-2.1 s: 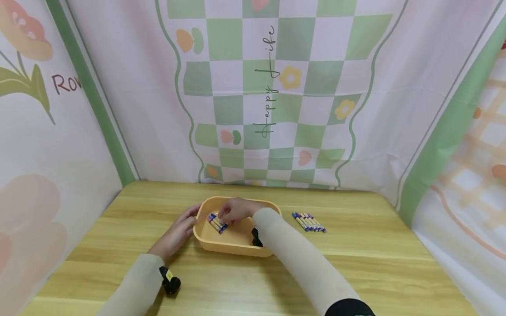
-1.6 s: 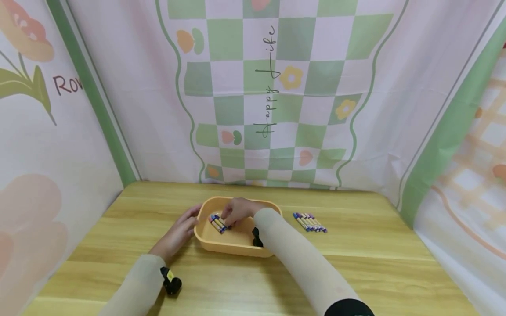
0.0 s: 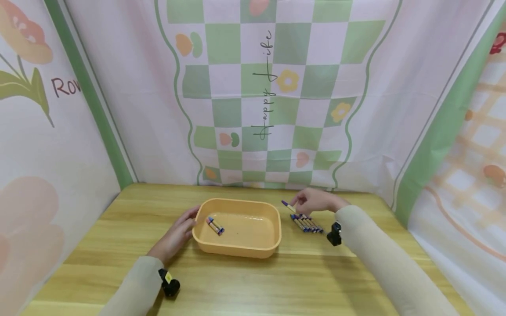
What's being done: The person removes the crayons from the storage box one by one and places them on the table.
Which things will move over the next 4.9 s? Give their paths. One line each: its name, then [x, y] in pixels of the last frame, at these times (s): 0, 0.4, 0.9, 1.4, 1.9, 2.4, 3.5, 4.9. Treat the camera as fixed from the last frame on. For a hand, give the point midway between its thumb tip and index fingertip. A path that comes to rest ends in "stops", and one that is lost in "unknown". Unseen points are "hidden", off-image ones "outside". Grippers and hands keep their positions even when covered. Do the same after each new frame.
purple crayon: [290, 208] [314, 218] [319, 224] stops
blue crayon: [217, 224] [217, 224] [217, 224] [217, 224] [217, 224] [217, 224] [217, 224] [242, 211]
right hand: [306, 210] [328, 220] [334, 226] [332, 225] [313, 205] [271, 198] [229, 221] [252, 210]

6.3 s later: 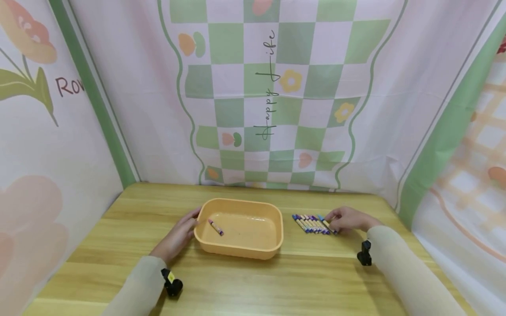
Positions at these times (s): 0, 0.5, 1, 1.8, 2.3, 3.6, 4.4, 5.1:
pink crayon: [216, 227] [216, 227] [216, 227] [216, 227] [216, 227] [219, 222] [283, 204] [329, 223]
right hand: [340, 225] [337, 224] [333, 214] [278, 197] [244, 212] [231, 223] [293, 204] [340, 225]

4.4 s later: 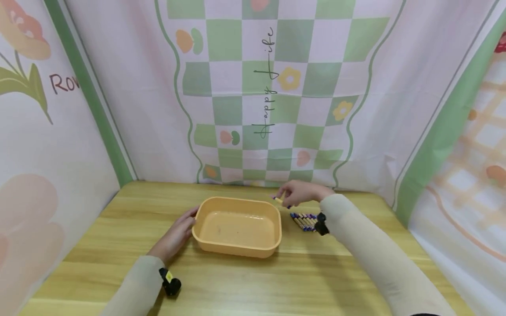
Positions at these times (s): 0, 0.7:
pink crayon: [281, 203] [328, 222]
right hand: [291, 203] [338, 223]

